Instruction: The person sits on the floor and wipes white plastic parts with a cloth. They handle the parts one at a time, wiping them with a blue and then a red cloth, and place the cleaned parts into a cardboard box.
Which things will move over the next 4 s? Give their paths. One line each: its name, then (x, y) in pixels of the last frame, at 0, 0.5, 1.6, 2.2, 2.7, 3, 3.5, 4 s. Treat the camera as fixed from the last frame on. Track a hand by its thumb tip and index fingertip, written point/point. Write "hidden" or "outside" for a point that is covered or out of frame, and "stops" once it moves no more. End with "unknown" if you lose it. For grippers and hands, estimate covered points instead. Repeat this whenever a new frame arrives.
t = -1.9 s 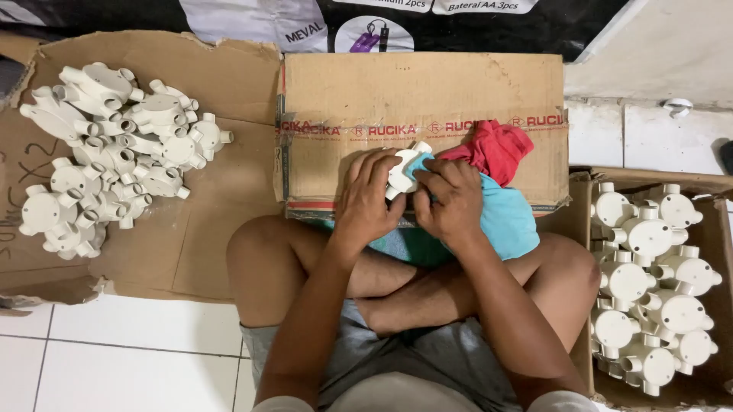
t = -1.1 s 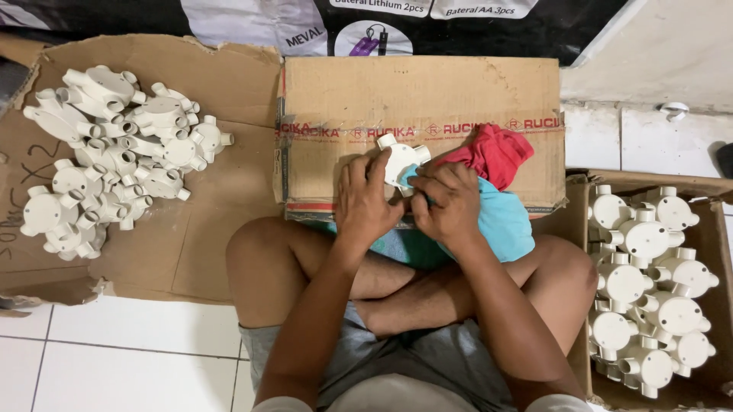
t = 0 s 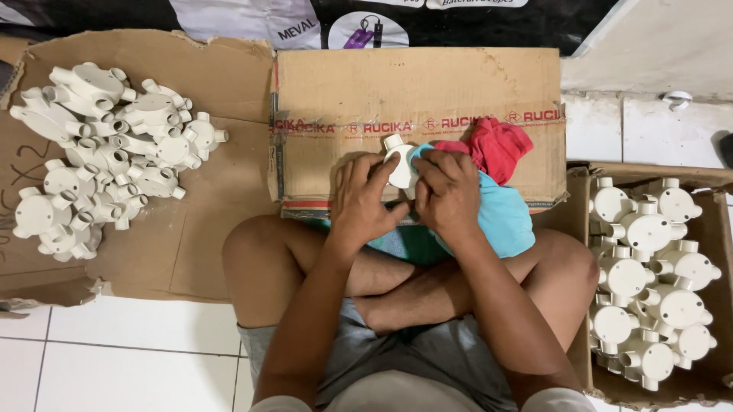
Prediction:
left hand: (406, 202)/(399, 153) (402, 195)/(396, 164) (419, 214)/(401, 162) (416, 200)/(400, 154) stops
right hand: (425, 174)/(413, 163) (414, 196)/(404, 191) (428, 166)/(419, 159) (434, 167)/(423, 160) (429, 192)/(423, 187) stops

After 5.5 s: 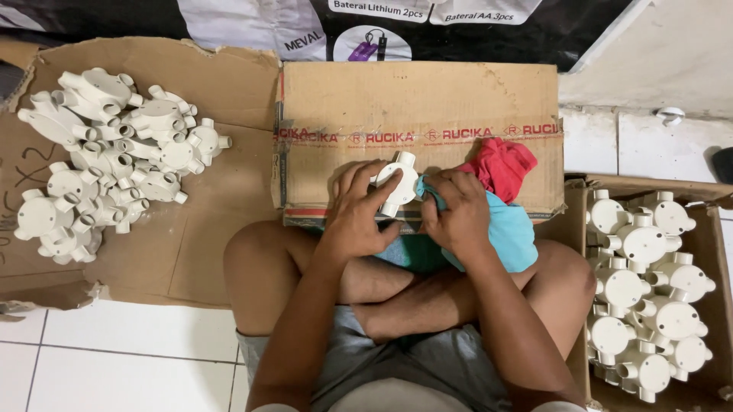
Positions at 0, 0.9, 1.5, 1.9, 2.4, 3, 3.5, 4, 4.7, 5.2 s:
red cloth: (502, 167) (502, 167) (503, 169) (515, 170) (520, 171) (520, 173) (513, 170) (501, 167) stops
left hand: (398, 224)/(402, 172) (406, 220)/(402, 171) (413, 212)/(394, 167) (410, 213)/(399, 169) (410, 213)/(399, 170) (411, 216)/(403, 173) (415, 209)/(399, 167) (419, 206)/(393, 166) stops
right hand: (430, 193)/(425, 183) (433, 197)/(425, 191) (423, 193)/(422, 188) (433, 191)/(429, 189) (434, 183)/(431, 179) (444, 183)/(437, 178) (430, 193)/(421, 185) (427, 209)/(425, 204) (432, 195)/(427, 191) (432, 198)/(426, 195)

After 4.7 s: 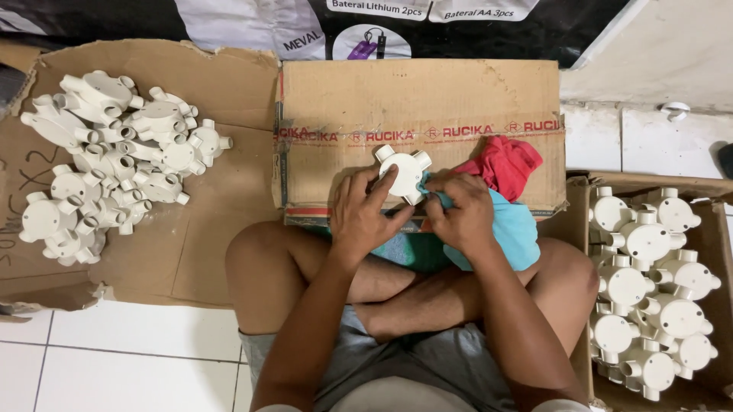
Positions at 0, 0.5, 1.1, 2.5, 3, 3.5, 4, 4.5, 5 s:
left hand: (416, 203)/(396, 166) (417, 202)/(397, 165) (406, 195)/(394, 174) (403, 200)/(406, 178) (401, 199)/(405, 177) (402, 198)/(403, 176) stops
right hand: (433, 194)/(428, 190) (433, 196)/(427, 193) (447, 182)/(438, 176) (433, 193)/(425, 186) (435, 192)/(423, 183) (432, 198)/(423, 197) (423, 206)/(420, 204) stops

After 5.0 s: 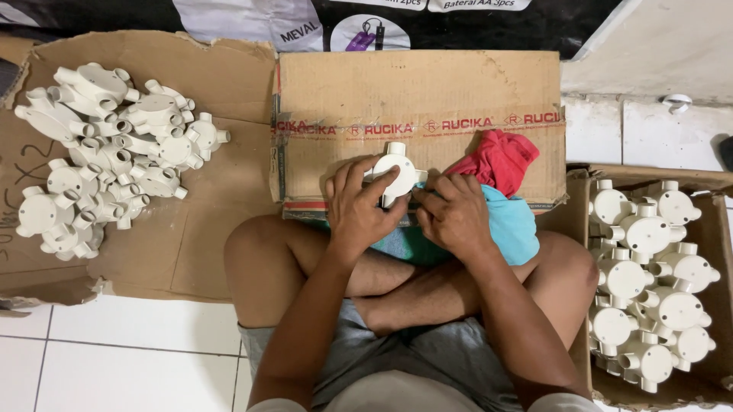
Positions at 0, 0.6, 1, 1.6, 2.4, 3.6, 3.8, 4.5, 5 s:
red cloth: (502, 159) (514, 163) (517, 164) (520, 164) (515, 165) (502, 163) stops
left hand: (402, 191)/(398, 169) (404, 207)/(398, 168) (397, 207)/(399, 169) (398, 208)/(401, 172) (409, 204)/(402, 169) (409, 204)/(400, 165) (407, 204)/(399, 165) (406, 197)/(391, 172) (397, 199)/(395, 177)
right hand: (417, 200)/(415, 198) (442, 188)/(430, 178) (427, 185)/(420, 178) (442, 184)/(432, 175) (428, 190)/(422, 189) (425, 192)/(419, 186) (420, 201)/(415, 201) (423, 199)/(414, 196) (416, 202)/(412, 204)

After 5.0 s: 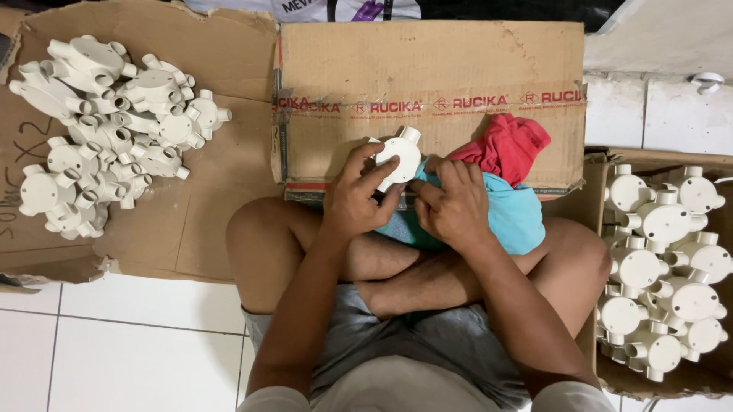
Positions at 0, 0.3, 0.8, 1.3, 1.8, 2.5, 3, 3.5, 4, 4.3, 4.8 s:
white plastic junction box: (397, 160) (395, 160) (394, 162) (393, 161) (398, 163) (397, 159) (396, 156) (396, 156) (384, 149) (404, 151) (622, 175)
left hand: (401, 182)/(399, 159) (405, 180)/(396, 162) (405, 181)/(403, 156) (404, 196)/(403, 156) (411, 197)/(405, 153) (410, 192)/(402, 151) (410, 187)/(399, 147) (409, 186)/(400, 148) (399, 180)/(381, 138) (407, 188)/(393, 135) (586, 213)/(629, 149)
right hand: (420, 186)/(416, 188) (434, 183)/(420, 175) (420, 185)/(417, 180) (428, 176)/(423, 171) (431, 171)/(423, 178) (432, 174)/(428, 165) (428, 195)/(431, 196) (433, 184)/(430, 185) (430, 161)/(428, 147) (430, 170)/(425, 133) (638, 213)/(661, 178)

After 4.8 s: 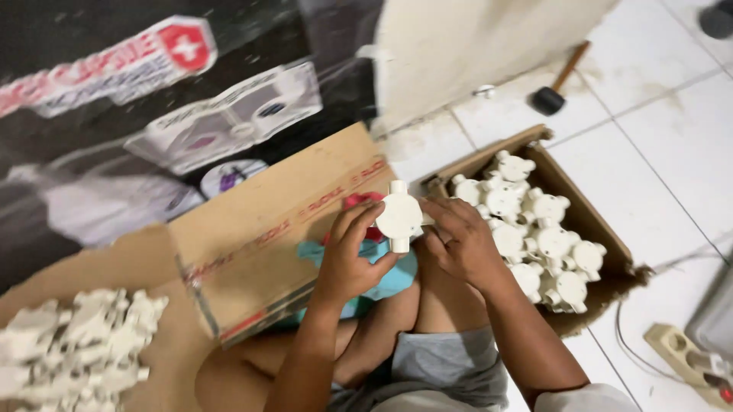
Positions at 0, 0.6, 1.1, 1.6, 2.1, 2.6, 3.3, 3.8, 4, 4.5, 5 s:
white plastic junction box: (399, 215) (561, 226) (605, 240) (607, 259) (613, 266) (597, 285) (573, 290) (571, 288) (578, 282) stops
left hand: (398, 246)/(381, 206) (538, 250)/(555, 209) (580, 267)/(594, 217) (581, 271)/(594, 240) (590, 295)/(600, 245) (567, 297)/(595, 264) (547, 301)/(569, 277) (546, 306)/(569, 277) (557, 297)/(575, 271) (562, 293)/(576, 272) (560, 308)/(585, 278)
right hand: (428, 228)/(420, 205) (580, 250)/(587, 226) (622, 266)/(631, 245) (642, 265)/(633, 254) (628, 290)/(641, 269) (606, 308)/(622, 285) (577, 313)/(588, 291) (575, 313)/(587, 285) (584, 305)/(598, 284) (588, 304)/(599, 284) (585, 307)/(601, 279)

